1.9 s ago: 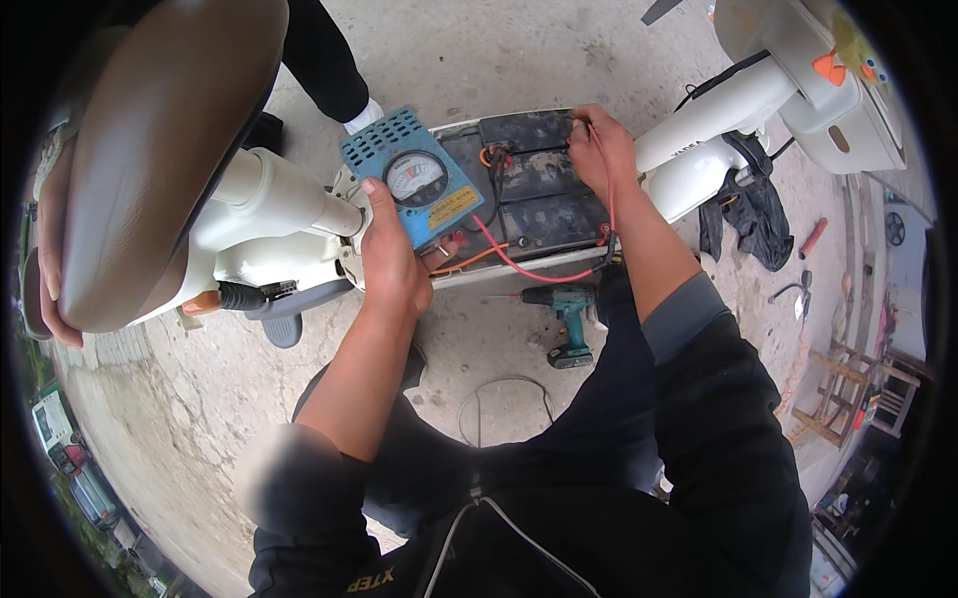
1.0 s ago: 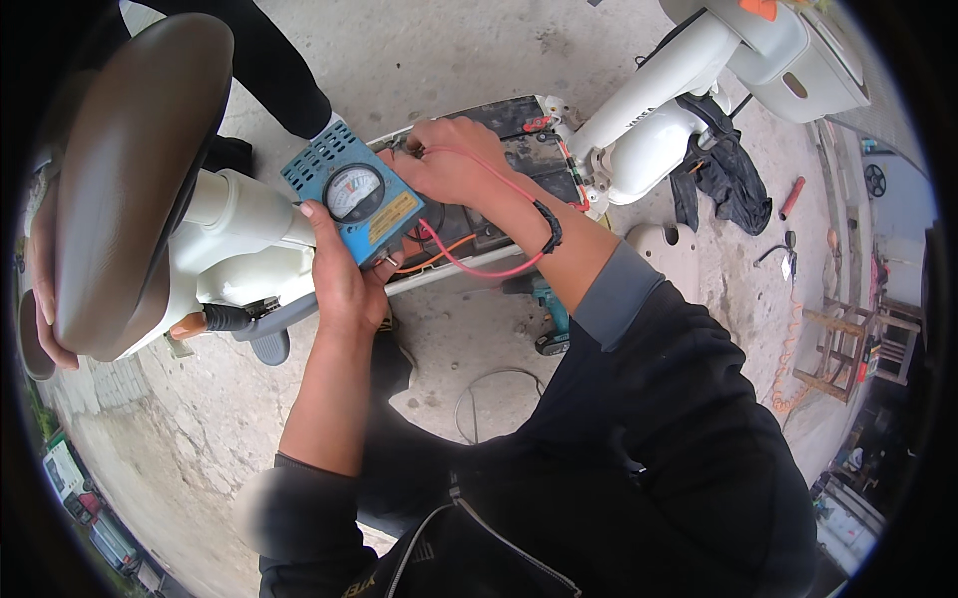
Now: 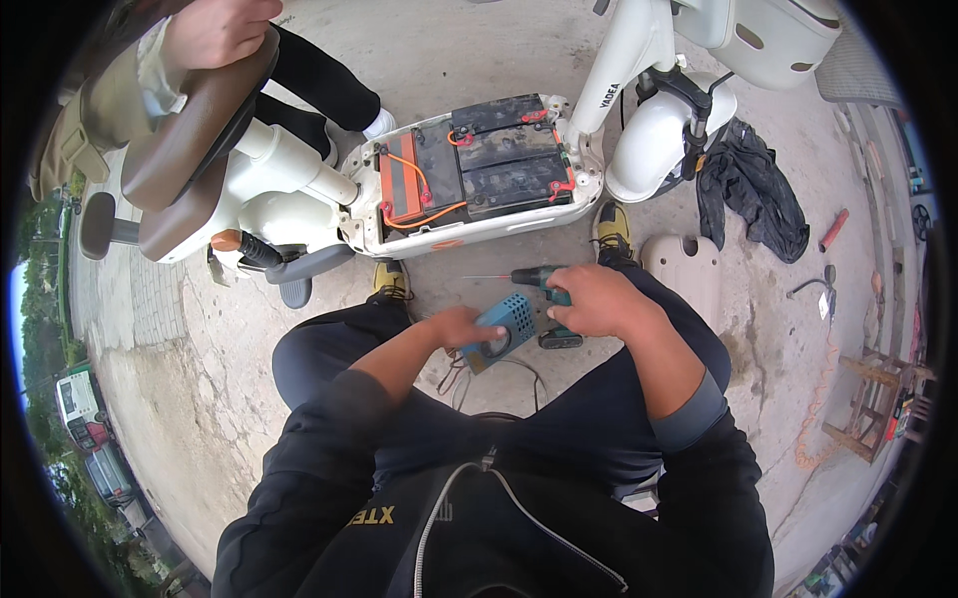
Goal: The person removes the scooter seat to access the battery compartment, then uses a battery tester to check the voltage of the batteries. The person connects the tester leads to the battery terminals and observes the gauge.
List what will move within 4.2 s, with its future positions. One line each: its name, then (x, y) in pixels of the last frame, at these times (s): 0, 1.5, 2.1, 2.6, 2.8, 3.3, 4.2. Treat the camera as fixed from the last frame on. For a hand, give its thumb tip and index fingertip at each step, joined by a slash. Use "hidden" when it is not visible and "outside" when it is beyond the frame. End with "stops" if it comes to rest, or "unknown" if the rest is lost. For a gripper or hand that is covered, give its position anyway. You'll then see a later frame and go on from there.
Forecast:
blue battery tester with leads: (498, 330) (471, 314) stops
teal cordless drill: (557, 299) (551, 304) (552, 307) (552, 306) (555, 308) (562, 316) (562, 318)
left hand: (504, 333)/(477, 332) (498, 344)/(478, 337) (504, 344)/(486, 350) (509, 345)/(490, 357) (507, 351)/(488, 358) (506, 349)/(488, 363) (510, 358)/(489, 363)
right hand: (558, 312)/(558, 290) (551, 307)/(549, 274) (559, 299)/(558, 269) (552, 299)/(546, 268) (552, 302)/(548, 274) (547, 307)/(542, 282) (550, 306)/(542, 286)

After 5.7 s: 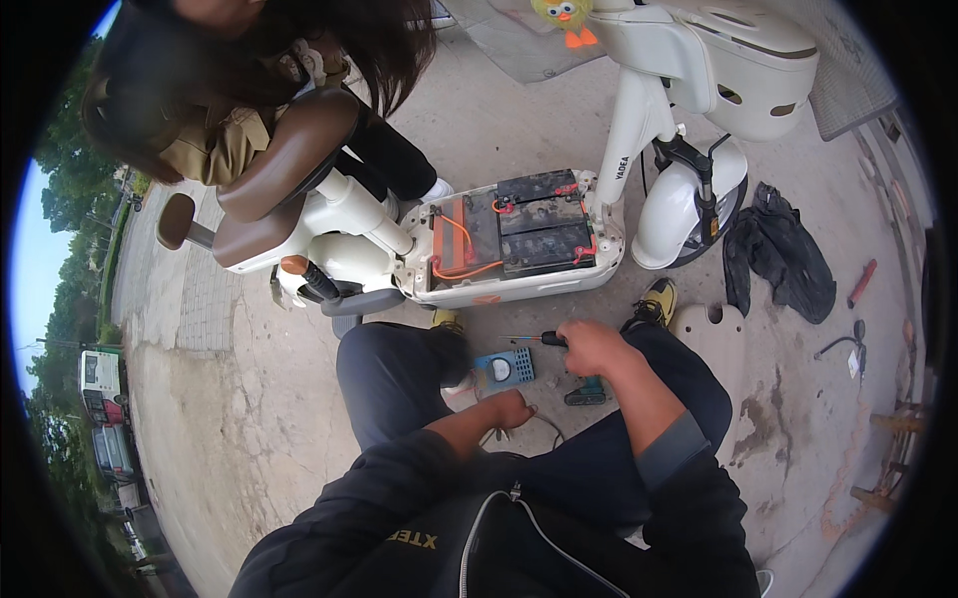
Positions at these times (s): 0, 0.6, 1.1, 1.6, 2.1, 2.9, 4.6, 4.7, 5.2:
teal cordless drill: (587, 377) (586, 376) (586, 376) (583, 376) (583, 353) (584, 369) (579, 340) stops
left hand: (538, 407)/(513, 419) (540, 408)/(514, 419) (541, 410)/(518, 419) (546, 407)/(524, 419) (488, 272)/(470, 293) (500, 297)/(475, 319) (480, 297)/(468, 313) stops
right hand: (574, 354)/(568, 345) (571, 355)/(565, 346) (570, 355)/(562, 344) (571, 357)/(562, 345) (586, 369)/(588, 363) (579, 388)/(596, 381) (573, 359)/(592, 342) stops

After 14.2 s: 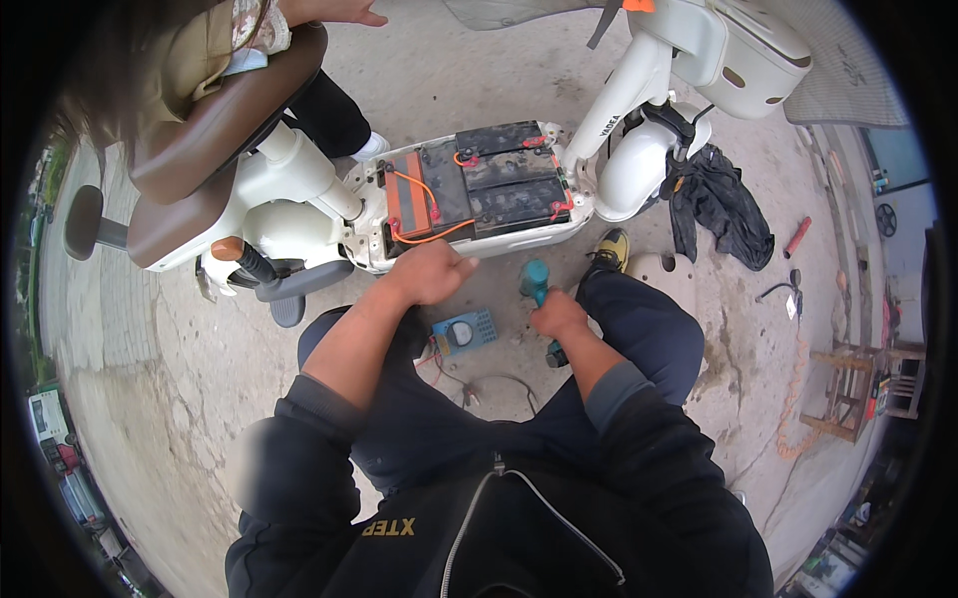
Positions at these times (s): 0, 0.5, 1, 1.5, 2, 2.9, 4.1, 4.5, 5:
left hand: (475, 262)/(446, 280) (475, 261)/(446, 280) (445, 222)/(433, 243) (371, 244)/(357, 264) (383, 250)/(364, 266) (355, 269)/(359, 248) (380, 280)/(359, 269) (390, 274)/(365, 274) (387, 269)/(362, 273)

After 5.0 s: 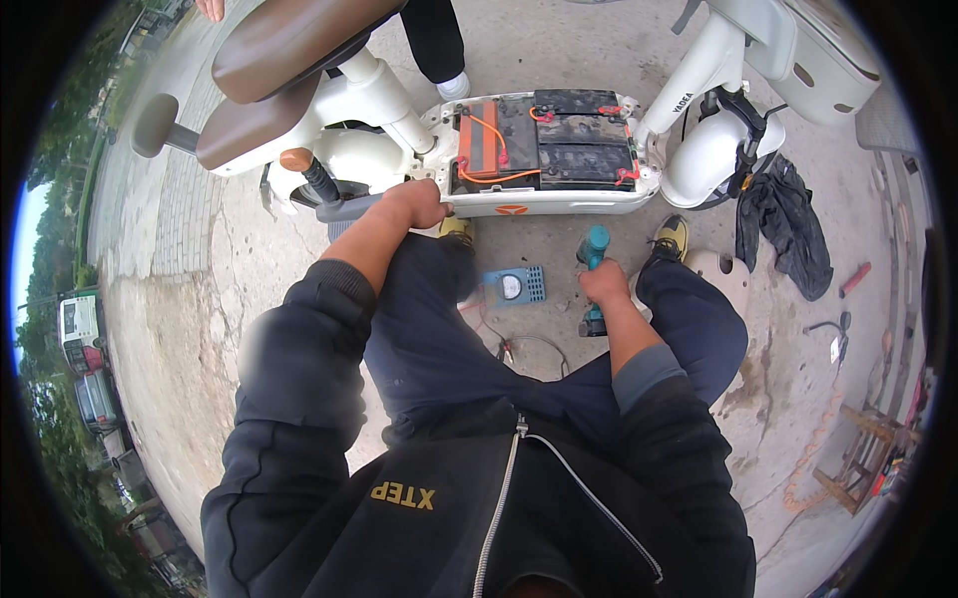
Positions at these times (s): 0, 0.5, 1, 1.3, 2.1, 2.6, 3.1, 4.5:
left hand: (448, 206)/(424, 208) (450, 206)/(424, 210) (451, 203)/(427, 209) (453, 197)/(431, 207) (443, 212)/(463, 163) (454, 215)/(468, 155) (524, 219)/(545, 166) (488, 209)/(480, 198)

